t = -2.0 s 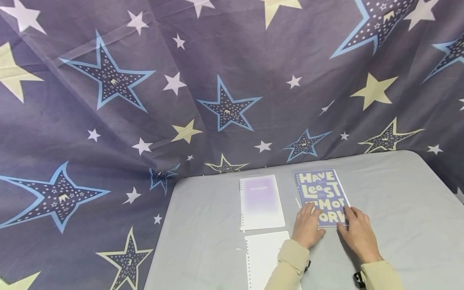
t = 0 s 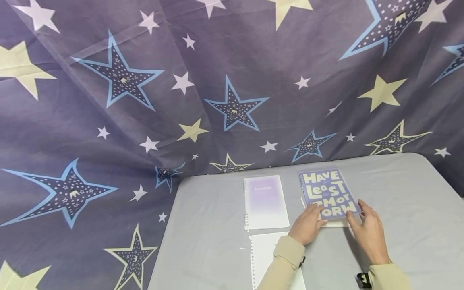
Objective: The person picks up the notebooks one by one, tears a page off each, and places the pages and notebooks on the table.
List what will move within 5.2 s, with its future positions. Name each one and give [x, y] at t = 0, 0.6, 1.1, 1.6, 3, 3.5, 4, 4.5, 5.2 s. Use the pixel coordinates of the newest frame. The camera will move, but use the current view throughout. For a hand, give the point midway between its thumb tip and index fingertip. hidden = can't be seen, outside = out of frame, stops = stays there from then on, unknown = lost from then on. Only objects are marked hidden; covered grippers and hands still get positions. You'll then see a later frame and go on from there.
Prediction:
blue spiral notebook with lettered cover: [328, 197] [324, 192] [319, 192] [312, 197] [303, 199] stops
left hand: [318, 213] [313, 214] [313, 211] [299, 195] [265, 203] [262, 209] [265, 209] [275, 208] [312, 220]
right hand: [347, 205] [333, 200] [317, 201] [303, 208] [291, 223] [293, 223] [293, 222] [312, 205] [333, 198]

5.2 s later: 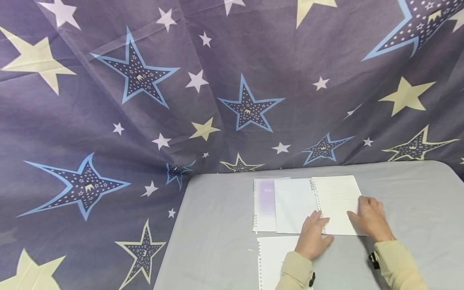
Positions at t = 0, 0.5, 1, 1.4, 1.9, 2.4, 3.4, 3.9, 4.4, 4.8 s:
right hand: [347, 204] [350, 201] [348, 193] [347, 192] [348, 193] [350, 193] [352, 194] [351, 200] [351, 199] [352, 193]

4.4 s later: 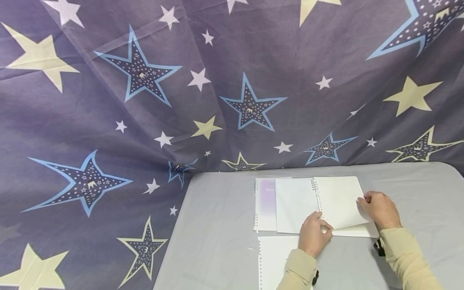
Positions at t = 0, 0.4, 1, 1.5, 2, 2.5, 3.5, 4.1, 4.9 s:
white lined notebook page: [340, 202] [341, 202] [339, 203] [335, 203] [326, 200] [326, 203] [329, 216] [328, 221] [335, 233]
left hand: [323, 230] [323, 231] [321, 223] [322, 222] [323, 222] [323, 226] [320, 219] [326, 221] [318, 215]
right hand: [353, 200] [355, 194] [347, 194] [340, 204] [329, 215] [324, 221] [328, 233] [338, 236] [348, 252]

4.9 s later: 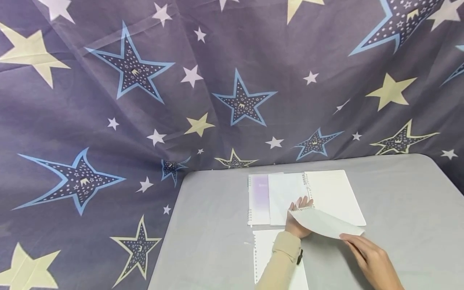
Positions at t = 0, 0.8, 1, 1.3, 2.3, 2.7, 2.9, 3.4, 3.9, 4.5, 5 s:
white lined notebook page: [325, 223] [320, 234] [319, 234] [320, 241] [317, 257] [314, 248] [310, 245] [328, 229] [343, 237] [347, 249] [347, 256]
left hand: [308, 207] [307, 206] [307, 207] [310, 206] [308, 211] [309, 209] [312, 210] [315, 221] [317, 229] [319, 248] [321, 257]
right hand: [337, 240] [330, 252] [330, 255] [325, 263] [333, 275] [337, 263] [340, 257] [359, 239] [374, 227] [368, 241] [367, 255]

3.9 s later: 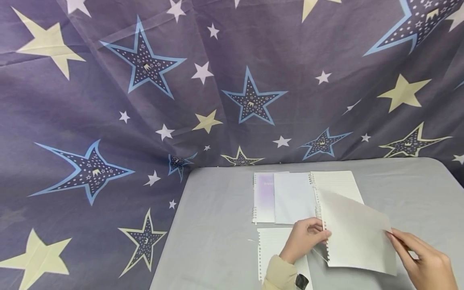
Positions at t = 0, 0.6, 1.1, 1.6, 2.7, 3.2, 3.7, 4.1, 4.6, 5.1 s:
white lined notebook page: [357, 234] [357, 248] [356, 255] [356, 258] [360, 253] stops
left hand: [323, 229] [324, 248] [326, 257] [326, 261] [310, 239] [292, 217] [277, 206] [275, 207] stops
right hand: [382, 229] [375, 243] [373, 257] [372, 265] [358, 239] [335, 224] [313, 220] [304, 219] stops

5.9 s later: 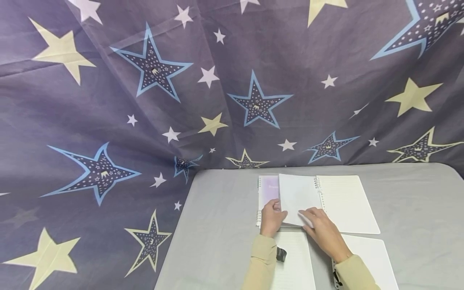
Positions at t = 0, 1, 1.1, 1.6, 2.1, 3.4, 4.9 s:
blue spiral notebook with lettered cover: [322, 201] [323, 202] [323, 202] [326, 202] [329, 201] [335, 198] [344, 196]
left hand: [277, 205] [280, 196] [280, 195] [287, 194] [299, 198] [323, 205] [329, 218]
right hand: [295, 218] [293, 216] [293, 215] [296, 211] [305, 210] [328, 208] [359, 214]

